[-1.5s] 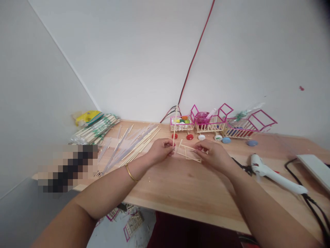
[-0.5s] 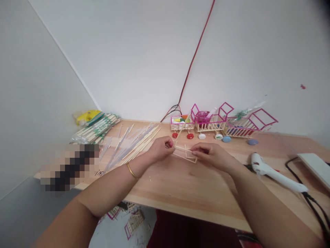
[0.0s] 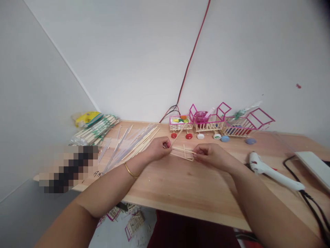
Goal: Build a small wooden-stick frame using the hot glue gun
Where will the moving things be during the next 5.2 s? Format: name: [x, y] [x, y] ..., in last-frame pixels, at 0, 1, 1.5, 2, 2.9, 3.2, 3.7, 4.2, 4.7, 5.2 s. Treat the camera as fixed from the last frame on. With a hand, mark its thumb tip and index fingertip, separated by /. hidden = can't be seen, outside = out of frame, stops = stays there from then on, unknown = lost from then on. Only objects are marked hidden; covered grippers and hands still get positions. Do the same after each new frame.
long wooden stick: [179, 133] [171, 128] [175, 129] [175, 130] [178, 128] [180, 132] [195, 140] [190, 134] [181, 137] [174, 148]
rectangular wooden-stick frame: [184, 152] [193, 146] [196, 151] [195, 153] [191, 149] [190, 150] [186, 152] [188, 156] stops
left hand: [172, 150]/[169, 149] [175, 150]/[171, 147] [176, 150]/[174, 148] [177, 149]/[175, 149] [178, 148]/[175, 149] [179, 152]/[176, 151] [183, 157]/[184, 158] [182, 153]/[173, 154] [171, 139]/[172, 142] [166, 136]/[165, 138]
right hand: [194, 155]/[195, 158] [203, 143]/[205, 150] [207, 148]/[207, 152] [205, 147]/[205, 149] [196, 154]/[193, 156] [193, 156]/[191, 158] [187, 152]/[185, 155] [187, 153]/[190, 158] [189, 154]/[182, 152] [190, 193]/[178, 195]

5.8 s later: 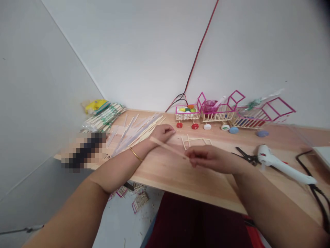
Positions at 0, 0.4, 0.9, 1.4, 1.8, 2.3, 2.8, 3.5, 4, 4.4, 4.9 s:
long wooden stick: [169, 148] [189, 142] [187, 133] [213, 114] [214, 118] [214, 119] [210, 117] [209, 117] [220, 116] [218, 119] [205, 125]
rectangular wooden-stick frame: [196, 142] [196, 142] [193, 139] [195, 136] [193, 138] [196, 138] [198, 141] [200, 143] [200, 140] [198, 144] [196, 156]
left hand: [175, 131]/[175, 133] [179, 137]/[179, 138] [186, 138]/[183, 144] [188, 137]/[185, 135] [188, 138]/[185, 136] [190, 141]/[187, 141] [192, 142]/[189, 142] [194, 145]/[191, 143] [192, 141]/[187, 140] [189, 142]/[188, 140] [183, 148]/[181, 150]
right hand: [193, 163]/[187, 162] [200, 148]/[201, 151] [199, 143]/[201, 145] [201, 132]/[202, 133] [198, 134]/[198, 133] [200, 132]/[198, 133] [198, 134]/[196, 132] [200, 133]/[201, 133] [208, 126]/[207, 125] [208, 127]/[207, 126] [196, 138]/[196, 138]

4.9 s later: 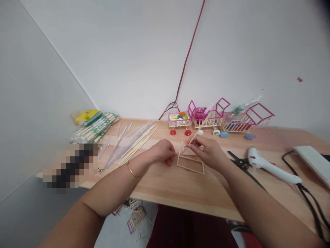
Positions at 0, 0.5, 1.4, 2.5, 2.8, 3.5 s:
long wooden stick: [197, 133] [194, 133] [192, 132] [188, 133] stops
left hand: [178, 156]/[176, 159] [179, 151]/[181, 151] [177, 154]/[182, 153] [181, 154]/[181, 156] [182, 153]/[183, 152] [187, 147]/[187, 148]
right hand: [189, 145]/[190, 146] [185, 147]/[186, 149] stops

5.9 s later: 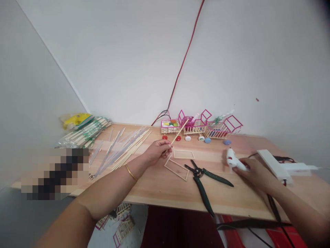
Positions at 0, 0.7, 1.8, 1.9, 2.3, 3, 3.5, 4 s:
long wooden stick: [178, 134] [174, 137] [174, 130] [176, 131] [183, 135] [179, 146] [177, 143] [169, 135]
dark-handled cutting pliers: [201, 177] [201, 177] [178, 147] [177, 146] [179, 148] [181, 158] [182, 158] [192, 151]
left hand: [172, 146]/[170, 147] [173, 146]/[170, 147] [168, 140]/[168, 143] [170, 142]/[170, 144] [173, 146]/[173, 147] [172, 162]/[181, 151] [172, 159]/[179, 147] [169, 147]/[171, 137]

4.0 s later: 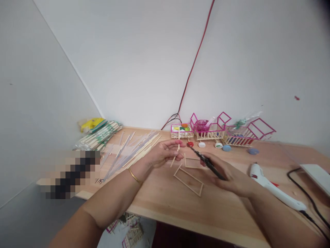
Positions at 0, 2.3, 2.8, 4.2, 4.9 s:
long wooden stick: [179, 141] [189, 157] [189, 157] [181, 149] [181, 150]
dark-handled cutting pliers: [207, 162] hidden [211, 197] stops
short wooden stick piece: [173, 161] [169, 156] [173, 153] [181, 161] [184, 161]
left hand: [179, 155]/[182, 143] [174, 149]/[172, 145] [176, 149]/[174, 146] [184, 155]/[181, 155] [184, 155]/[184, 154]

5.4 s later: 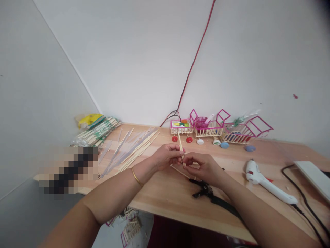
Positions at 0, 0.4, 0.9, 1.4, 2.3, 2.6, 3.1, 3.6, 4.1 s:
long wooden stick: [181, 147] [182, 146] [182, 147] [182, 147] [176, 142] [180, 143] [186, 144] [188, 150] [188, 152]
dark-handled cutting pliers: [208, 191] [208, 191] [208, 191] [208, 191] [208, 191] [208, 192] [210, 161] [196, 158] [195, 158]
left hand: [185, 153]/[184, 152] [183, 149]/[186, 150] [185, 150]/[186, 151] [185, 150]/[186, 152] [178, 144]/[179, 146] [181, 148]/[183, 151] [183, 151]/[186, 156] [185, 155]/[190, 159] [186, 156]/[188, 159]
right hand: [186, 166]/[183, 165] [189, 166]/[184, 165] [187, 166]/[184, 166] [187, 167]/[184, 167] [237, 219]/[211, 173] [233, 205]/[208, 174] [219, 177]/[211, 156] [206, 170]/[198, 151] [200, 169]/[194, 150]

